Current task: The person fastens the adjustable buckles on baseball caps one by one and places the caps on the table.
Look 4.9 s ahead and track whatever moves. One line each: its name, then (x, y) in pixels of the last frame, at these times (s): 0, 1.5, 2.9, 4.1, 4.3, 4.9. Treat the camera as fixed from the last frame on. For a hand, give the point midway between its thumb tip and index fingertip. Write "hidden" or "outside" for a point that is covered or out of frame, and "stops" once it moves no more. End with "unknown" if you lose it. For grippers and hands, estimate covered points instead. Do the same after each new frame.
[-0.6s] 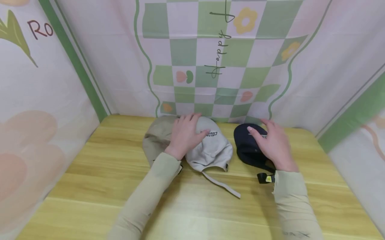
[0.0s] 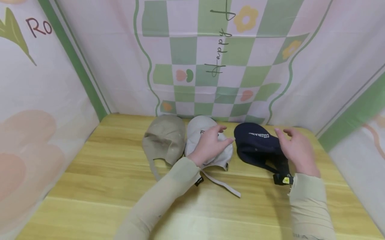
navy blue baseball cap: (260, 143) (260, 143) (260, 143) (255, 140) (253, 138) (248, 132)
left hand: (238, 133) (247, 146) (248, 143) (253, 143) (251, 141) (246, 134)
right hand: (289, 129) (293, 152) (291, 144) (282, 137) (282, 137) (279, 136)

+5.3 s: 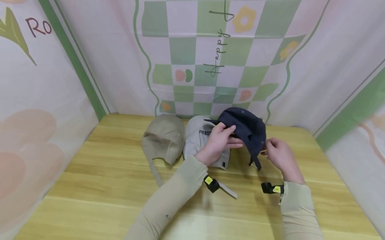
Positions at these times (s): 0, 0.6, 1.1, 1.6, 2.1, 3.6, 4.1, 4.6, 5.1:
navy blue baseball cap: (243, 127) (239, 123) (237, 122) (235, 121) (233, 119) (242, 118) stops
left hand: (242, 129) (237, 124) (235, 121) (234, 120) (237, 121) (237, 132) (236, 133) (237, 130) (237, 135)
right hand: (272, 142) (260, 161) (256, 160) (254, 159) (261, 155) (284, 134) (282, 133) (281, 134) (274, 134)

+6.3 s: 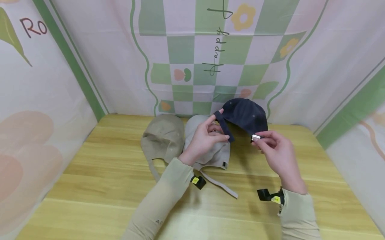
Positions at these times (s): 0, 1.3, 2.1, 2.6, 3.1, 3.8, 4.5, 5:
navy blue baseball cap: (244, 115) (233, 111) stops
left hand: (234, 123) (235, 126) (237, 125) (238, 126) (240, 127) (241, 128) (238, 128) (240, 131)
right hand: (263, 138) (254, 130) (250, 128) unknown

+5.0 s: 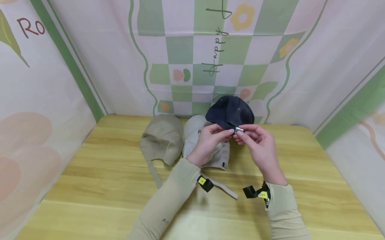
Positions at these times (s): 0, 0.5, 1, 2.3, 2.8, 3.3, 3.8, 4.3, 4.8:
left hand: (239, 131) (233, 127) (235, 128) (238, 130) (228, 119) (222, 119) stops
right hand: (246, 130) (247, 130) (246, 130) (251, 133) (254, 133) (262, 136) stops

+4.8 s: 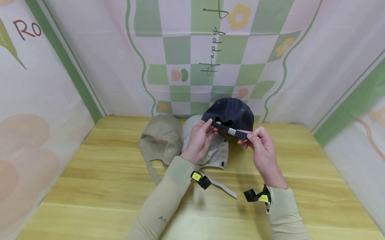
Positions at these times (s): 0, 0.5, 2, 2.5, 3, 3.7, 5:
left hand: (219, 120) (222, 120) (224, 124) (223, 122) (223, 122) (226, 122) (227, 123)
right hand: (259, 136) (245, 135) (251, 137) (248, 140) (234, 140) (243, 132) (244, 132)

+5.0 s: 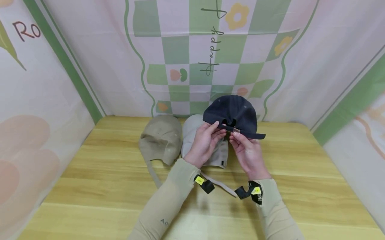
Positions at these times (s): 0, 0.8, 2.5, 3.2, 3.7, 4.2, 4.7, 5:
navy blue baseball cap: (231, 115) (231, 115) (242, 130) (255, 136) (259, 138) (260, 140) (260, 142) (262, 145)
left hand: (226, 122) (224, 123) (224, 120) (235, 125) (239, 129) (246, 135) (248, 140) (250, 145)
right hand: (243, 131) (246, 130) (280, 126) (290, 124) (294, 127) (295, 130) (294, 136) (294, 139)

